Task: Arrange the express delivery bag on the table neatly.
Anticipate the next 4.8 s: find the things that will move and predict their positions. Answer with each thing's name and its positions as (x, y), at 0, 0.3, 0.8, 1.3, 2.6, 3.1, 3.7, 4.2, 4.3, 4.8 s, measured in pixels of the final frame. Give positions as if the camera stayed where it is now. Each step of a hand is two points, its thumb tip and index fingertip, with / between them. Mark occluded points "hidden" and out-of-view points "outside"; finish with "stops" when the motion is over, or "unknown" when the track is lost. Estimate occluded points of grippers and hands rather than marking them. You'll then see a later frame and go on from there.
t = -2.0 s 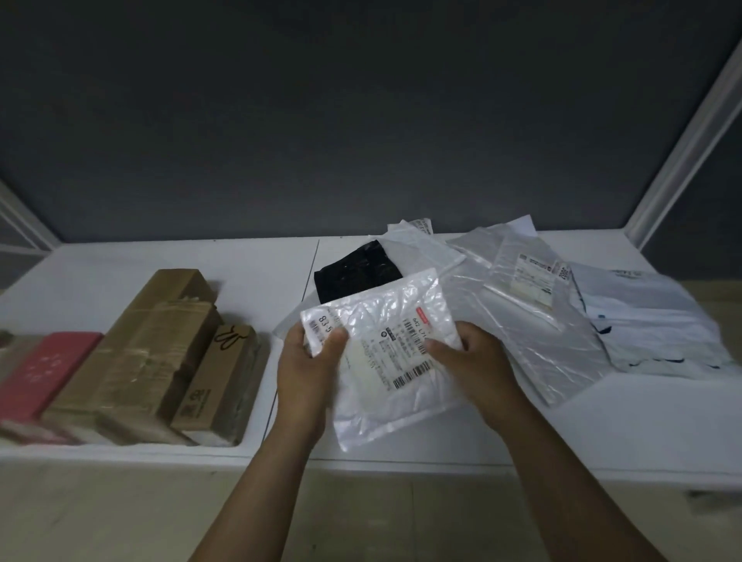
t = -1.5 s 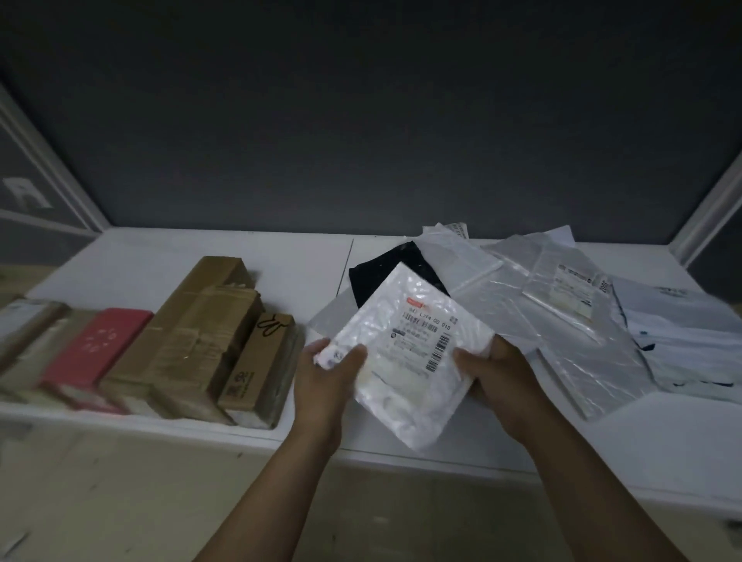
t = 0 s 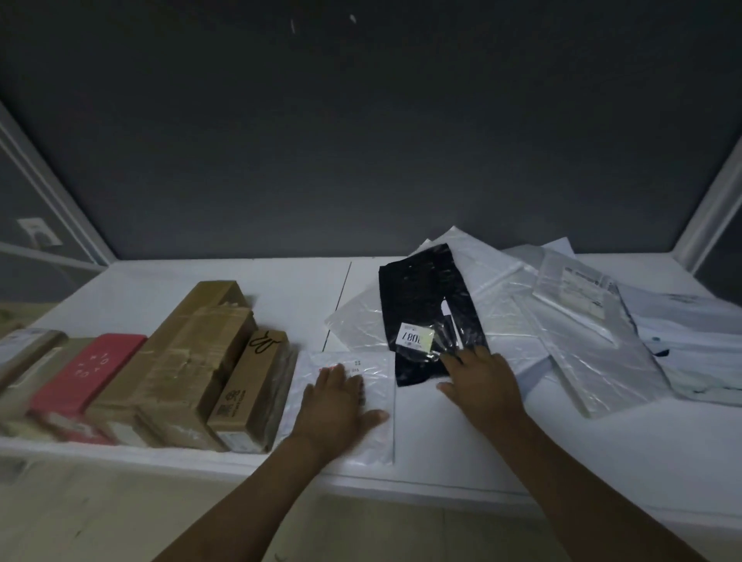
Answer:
small white bubble mailer with red logo: (342, 406) (336, 409) (347, 438) (343, 407) (418, 392) (382, 408) (369, 422) stops
black plastic mailer: (429, 315) (437, 310) (413, 348) (420, 377) (325, 368) stops
long white bubble mailer marked 6813: (365, 313) (365, 313) (365, 313) (365, 313) (365, 313) (365, 313) (365, 313) (440, 274) (447, 272) (476, 244)
left hand: (387, 411)/(359, 384) (404, 369)/(393, 352) (384, 375)/(379, 329) (357, 432)/(328, 386) (367, 409)/(341, 359) (350, 450)/(334, 388) (407, 333)/(392, 316) (422, 304)/(413, 314) (431, 308)/(419, 316) (419, 275)/(423, 274)
right hand: (449, 415)/(458, 386) (480, 376)/(476, 381) (452, 363)/(465, 338) (445, 401)/(454, 345) (441, 395)/(459, 356) (387, 412)/(403, 378) (457, 362)/(467, 346) (448, 347)/(452, 332) (455, 342)/(459, 330) (463, 336)/(466, 335)

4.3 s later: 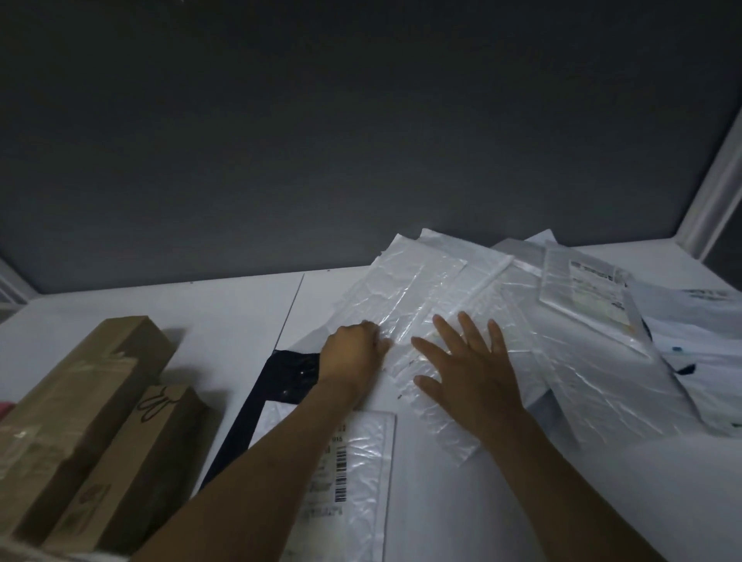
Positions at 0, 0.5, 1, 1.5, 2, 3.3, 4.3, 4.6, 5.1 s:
small white bubble mailer with red logo: (336, 484) (336, 484) (336, 484) (336, 484) (336, 484) (192, 369) (352, 510) (329, 539) (351, 529)
long white bubble mailer marked 6813: (383, 295) (412, 256) (247, 331) outside outside (281, 464) (285, 416) stops
large white bubble mailer with red logo: (464, 272) (464, 272) (464, 272) (464, 272) (464, 272) (464, 272) (464, 272) (464, 272) (414, 290)
left hand: (388, 333)/(374, 344) (362, 295)/(370, 293) (338, 310)/(341, 277) (281, 415)/(289, 389) (260, 404)/(270, 363) (137, 380)/(139, 369) outside/(275, 443) (314, 513)/(310, 458) (425, 351)/(402, 316)
right hand: (416, 377)/(425, 357) (424, 370)/(434, 363) (408, 321)/(452, 276) (400, 415)/(429, 354) (417, 411)/(430, 431) (348, 484)/(350, 467) (400, 479)/(426, 420) (379, 494)/(409, 447) (510, 421)/(514, 369)

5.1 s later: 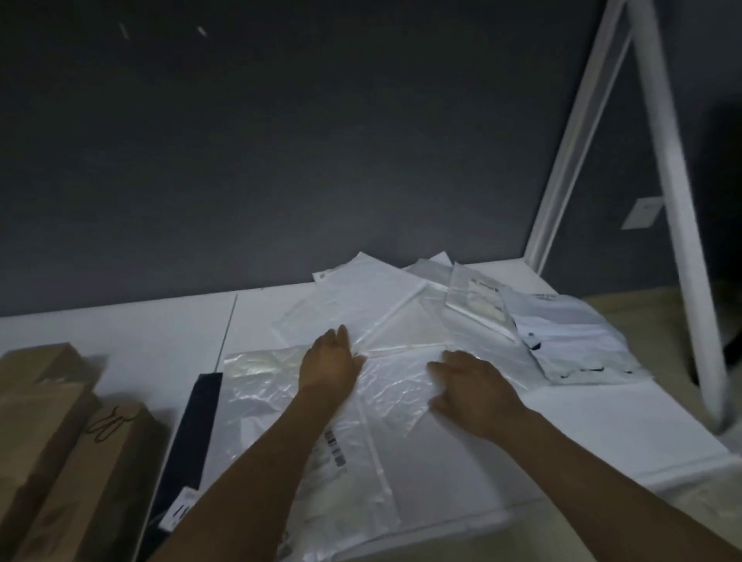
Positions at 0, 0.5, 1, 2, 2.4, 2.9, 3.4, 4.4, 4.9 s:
small white bubble mailer with red logo: (325, 469) (325, 469) (325, 469) (294, 458) (196, 362) (338, 423) (375, 460) stops
large white bubble mailer with red logo: (351, 301) (402, 254) (458, 286) (412, 416) (339, 447) (301, 418) stops
white bubble mailer marked 6403: (412, 324) (412, 324) (412, 324) (412, 324) (412, 324) (412, 324) (412, 324) (459, 281) (469, 298)
left hand: (361, 351)/(340, 324) (337, 299)/(341, 296) (365, 325)/(378, 325) (274, 451)/(252, 437) (157, 365)/(159, 374) (300, 423)/(275, 391) (371, 401)/(351, 374) (400, 276)/(396, 276) (385, 315)/(389, 315)
right hand: (427, 393)/(427, 356) (426, 380)/(422, 346) (482, 328)/(500, 304) (446, 418)/(442, 408) (378, 438)/(391, 411) (410, 417)/(401, 385) (447, 403)/(435, 397) (464, 381)/(460, 353) (475, 335)/(489, 312)

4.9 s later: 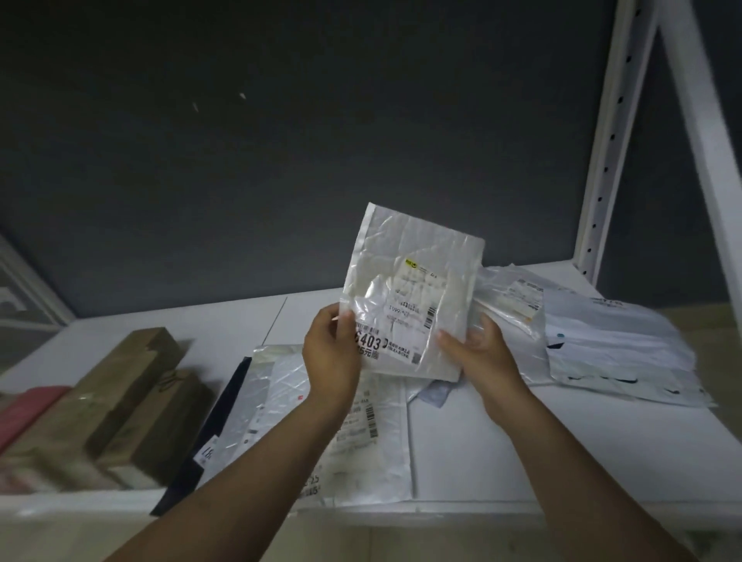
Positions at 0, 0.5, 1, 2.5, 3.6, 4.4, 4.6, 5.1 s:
small white bubble mailer with red logo: (359, 440) (362, 456) (346, 433) (418, 445) (405, 441) (405, 441) (405, 441) (375, 427)
white bubble mailer marked 6403: (409, 292) (447, 373) (431, 394) (352, 422) (315, 391) (315, 391) (315, 391) (321, 395)
white bubble mailer with yellow logo: (370, 367) (370, 367) (370, 367) (370, 367) (395, 249) (447, 334) (441, 355) (445, 424)
left hand: (342, 307)/(353, 309) (357, 412)/(347, 395) (311, 426)/(286, 376) (359, 385)/(348, 394) (388, 309)/(397, 305) (383, 343)/(365, 321) (375, 378)/(381, 381) (362, 448)/(313, 387)
right hand: (439, 331)/(464, 310) (485, 394)/(487, 386) (464, 422)/(465, 411) (419, 447)/(422, 400) (467, 352)/(463, 341) (484, 368)/(489, 340) (490, 388)/(490, 363) (492, 445)/(488, 426)

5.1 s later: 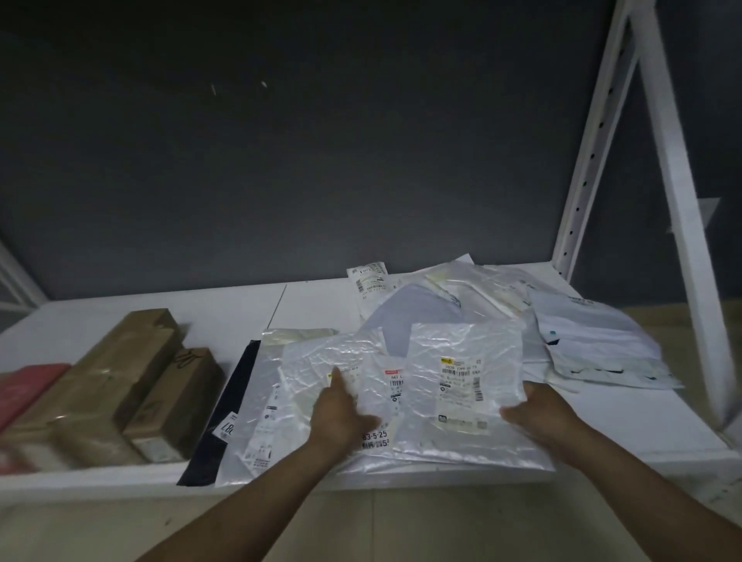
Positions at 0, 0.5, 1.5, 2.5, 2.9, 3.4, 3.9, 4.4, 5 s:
small white bubble mailer with red logo: (383, 406) (359, 417) (314, 308) (477, 403) (486, 374) stops
white bubble mailer marked 6403: (330, 377) (334, 395) (270, 266) (407, 400) (405, 373) stops
white bubble mailer with yellow logo: (466, 392) (432, 390) (386, 395) (385, 377) stops
blue-gray plastic mailer: (412, 313) (412, 313) (412, 313) (412, 313) (440, 304) (442, 266) (505, 326) (532, 370) (526, 389)
left hand: (383, 419)/(332, 366) (365, 420)/(296, 371) (282, 322)/(273, 316) (395, 363)/(387, 350) (423, 320)/(393, 304) (408, 268)/(405, 271) (452, 336)/(455, 319) (502, 400)/(461, 340) (453, 419)/(434, 398)
right hand: (500, 412)/(495, 398) (463, 408)/(457, 390) (417, 396)/(440, 364) (489, 387)/(496, 341) (457, 384)/(460, 353) (454, 380)/(457, 352) (513, 331)/(497, 330) (551, 390)/(550, 377) (555, 413)/(550, 375)

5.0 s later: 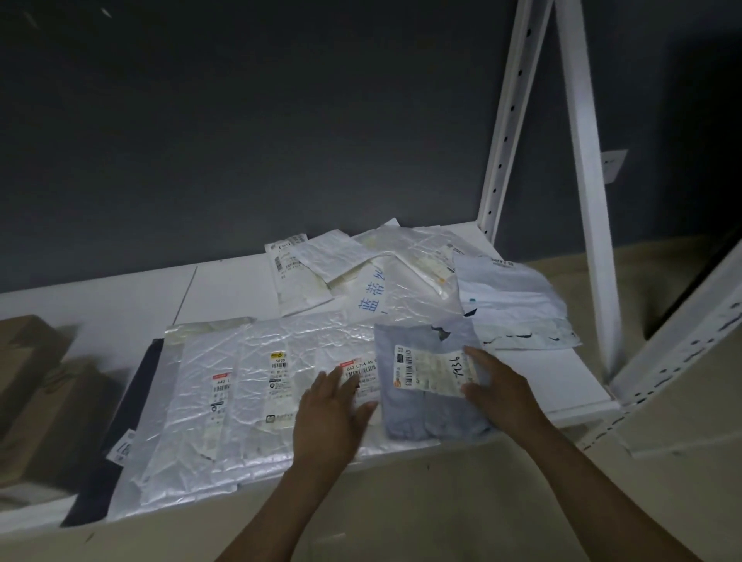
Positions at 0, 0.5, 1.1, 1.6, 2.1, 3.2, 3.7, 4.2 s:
blue-gray plastic mailer: (431, 378) (429, 372) (429, 372) (429, 372) (429, 372) (440, 380) (447, 381) (437, 377)
narrow white padded mailer: (296, 276) (301, 268) (281, 272) (336, 318) (246, 364) (333, 367) (315, 381) (336, 379)
left hand: (370, 405)/(354, 382) (320, 299)/(302, 295) (279, 298)/(274, 301) (344, 369)/(339, 356) (248, 399)/(247, 392) (306, 420)/(280, 376) (296, 403)/(284, 386) (333, 340)/(332, 327)
right hand: (466, 387)/(465, 348) (392, 333)/(396, 308) (363, 327)/(369, 307) (357, 360)/(364, 334) (378, 468)/(375, 428) (395, 436)/(374, 387) (404, 452)/(376, 414) (397, 359)/(402, 356)

